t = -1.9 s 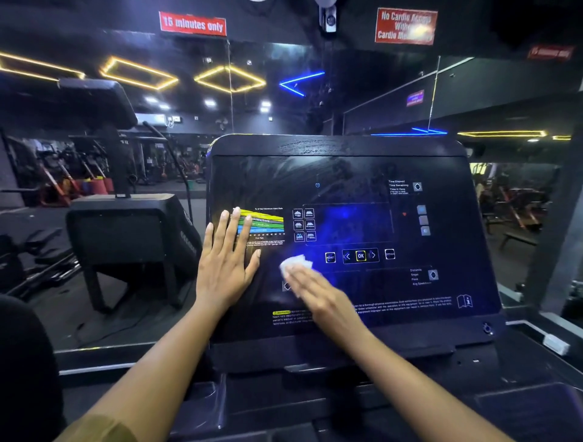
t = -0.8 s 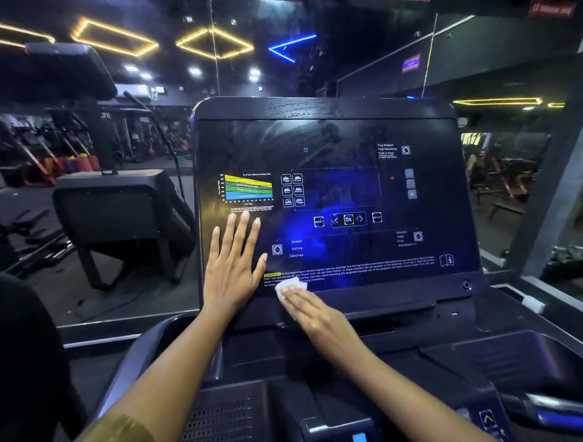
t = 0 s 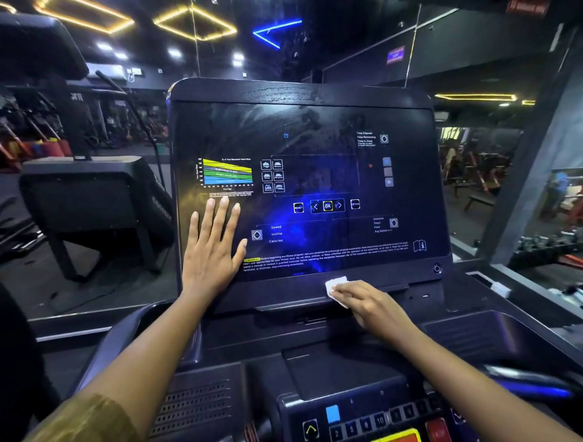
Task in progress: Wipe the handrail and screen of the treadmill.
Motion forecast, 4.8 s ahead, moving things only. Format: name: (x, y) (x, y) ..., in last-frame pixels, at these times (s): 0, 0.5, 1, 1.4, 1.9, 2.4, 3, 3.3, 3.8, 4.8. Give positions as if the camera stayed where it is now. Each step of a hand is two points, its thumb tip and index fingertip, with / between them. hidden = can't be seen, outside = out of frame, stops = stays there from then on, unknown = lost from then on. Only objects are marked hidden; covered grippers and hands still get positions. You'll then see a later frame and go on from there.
white cleaning wipe: (336, 288) (337, 286) (282, 276) (345, 261) (329, 218) (293, 206) (299, 162) (286, 163) (311, 120) (269, 101)
left hand: (241, 237)/(229, 202) (241, 237)/(229, 203) (240, 237)/(229, 203) (241, 237)/(229, 203) (240, 238)/(229, 203) (262, 231)/(246, 200) (262, 235)/(246, 204) (263, 235)/(245, 205) (265, 231)/(246, 205) (280, 180)/(264, 152)
right hand: (345, 300)/(325, 293) (353, 299)/(334, 290) (299, 294)/(286, 279) (343, 280)/(329, 268) (342, 230)/(328, 221) (309, 211)/(295, 202) (312, 168)/(301, 164) (298, 172)/(285, 167) (319, 132)/(305, 130) (285, 114)/(271, 104)

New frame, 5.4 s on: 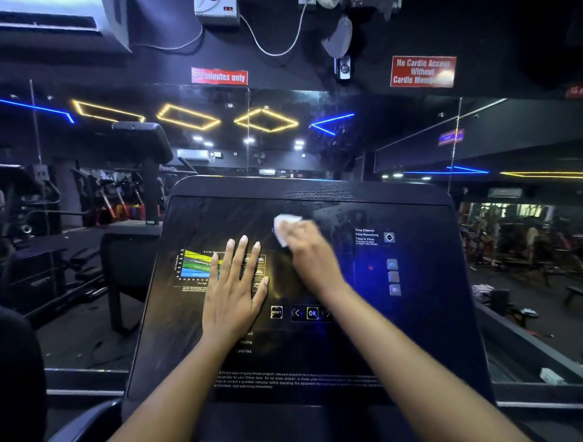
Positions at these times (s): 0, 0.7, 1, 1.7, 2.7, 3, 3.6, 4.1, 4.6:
white cleaning wipe: (285, 226) (289, 244) (374, 219) (319, 252) (373, 262) (312, 302) (317, 354) (378, 354) (393, 328)
left hand: (263, 275)/(252, 244) (264, 277)/(252, 244) (263, 277)/(252, 244) (264, 277)/(252, 244) (263, 277)/(252, 244) (264, 277)/(253, 244) (276, 331)/(269, 291) (277, 344)/(269, 303) (277, 345)/(269, 303)
right hand: (291, 242)/(283, 228) (296, 262)/(287, 246) (373, 243)/(365, 220) (325, 271)/(318, 250) (380, 286)/(371, 263) (313, 334)/(305, 307) (321, 390)/(313, 360) (381, 382)/(374, 354) (397, 360)/(390, 333)

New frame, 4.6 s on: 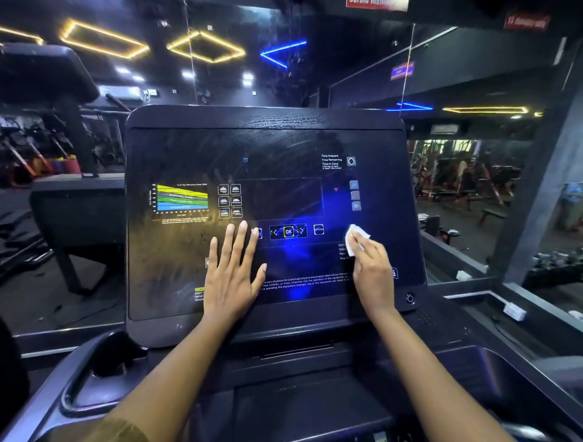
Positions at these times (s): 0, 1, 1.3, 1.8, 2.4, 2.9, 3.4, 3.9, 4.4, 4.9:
white cleaning wipe: (355, 237) (347, 311) (375, 289) (398, 251) (376, 213) (366, 183) (344, 193) (324, 197) (332, 162) (323, 135)
left hand: (260, 262)/(249, 228) (292, 271)/(285, 236) (316, 264)/(306, 231) (314, 266)/(304, 233) (314, 267)/(305, 233) (313, 267)/(304, 233) (313, 266)/(305, 233) (315, 227)/(303, 196) (316, 185)/(303, 157) (317, 186)/(304, 158)
right hand: (358, 261)/(353, 241) (359, 332)/(345, 318) (381, 307)/(367, 296) (398, 267)/(384, 256) (375, 236)/(361, 229) (373, 195)/(359, 190) (355, 202)/(341, 195) (332, 208)/(318, 201) (342, 172)/(328, 167) (331, 149)/(317, 145)

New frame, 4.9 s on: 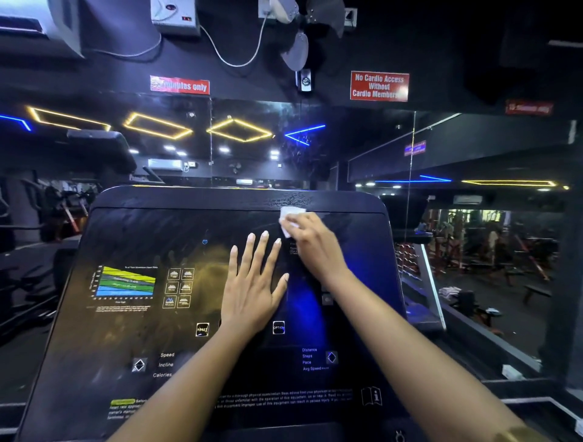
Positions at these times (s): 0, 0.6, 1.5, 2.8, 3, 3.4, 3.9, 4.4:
white cleaning wipe: (291, 218) (293, 205) (366, 258) (319, 254) (356, 221) (344, 327) (388, 278) (382, 281)
left hand: (283, 273)/(272, 240) (283, 272)/(272, 240) (283, 273)/(273, 240) (282, 272)/(272, 240) (282, 272)/(273, 240) (286, 281)/(277, 249) (309, 325)/(301, 287) (308, 326)/(300, 286)
right hand: (297, 233)/(285, 227) (299, 218)/(291, 217) (378, 280)/(360, 264) (333, 261)/(318, 255) (369, 233)/(352, 224) (363, 329)/(340, 325) (403, 301)/(384, 288) (397, 294)/(379, 281)

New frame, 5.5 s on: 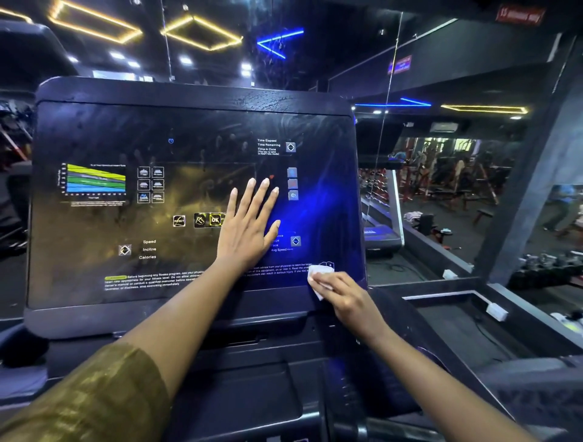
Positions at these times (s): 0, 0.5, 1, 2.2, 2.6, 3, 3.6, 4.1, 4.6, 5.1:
white cleaning wipe: (320, 277) (351, 264) (289, 303) (318, 318) (355, 280) (324, 287) (301, 309) (214, 320) (148, 347) outside
left hand: (276, 222)/(270, 191) (270, 275)/(269, 242) (270, 277)/(269, 242) (270, 277)/(270, 242) (270, 277)/(269, 242) (270, 278)/(270, 243) (259, 289)/(259, 256) (157, 333)/(159, 297) outside/(89, 414) outside
right hand: (329, 282)/(314, 275) (362, 279)/(345, 264) (299, 316)/(284, 303) (328, 325)/(317, 314) (354, 297)/(347, 281) (338, 302)/(326, 289) (306, 324)/(294, 316) (230, 324)/(212, 320) (168, 357)/(146, 343) outside

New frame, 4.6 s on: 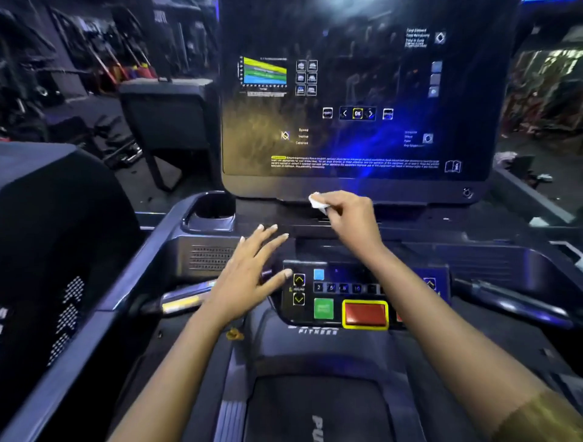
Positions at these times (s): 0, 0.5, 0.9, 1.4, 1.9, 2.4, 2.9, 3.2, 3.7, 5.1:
white cleaning wipe: (318, 202) (338, 273) (326, 269) (313, 265) (402, 270) (392, 281) (446, 298) (416, 324) (410, 309) (333, 296)
left hand: (292, 277)/(287, 236) (291, 329)/(287, 258) (293, 325)/(287, 257) stops
right hand: (332, 212)/(317, 199) (352, 290)/(339, 268) (334, 285)/(324, 267) (325, 277)/(316, 260) (408, 284)/(403, 264) (400, 297)/(392, 277) (455, 317)/(442, 295) (413, 343)/(410, 317) (404, 329)/(406, 303) (335, 313)/(325, 295)

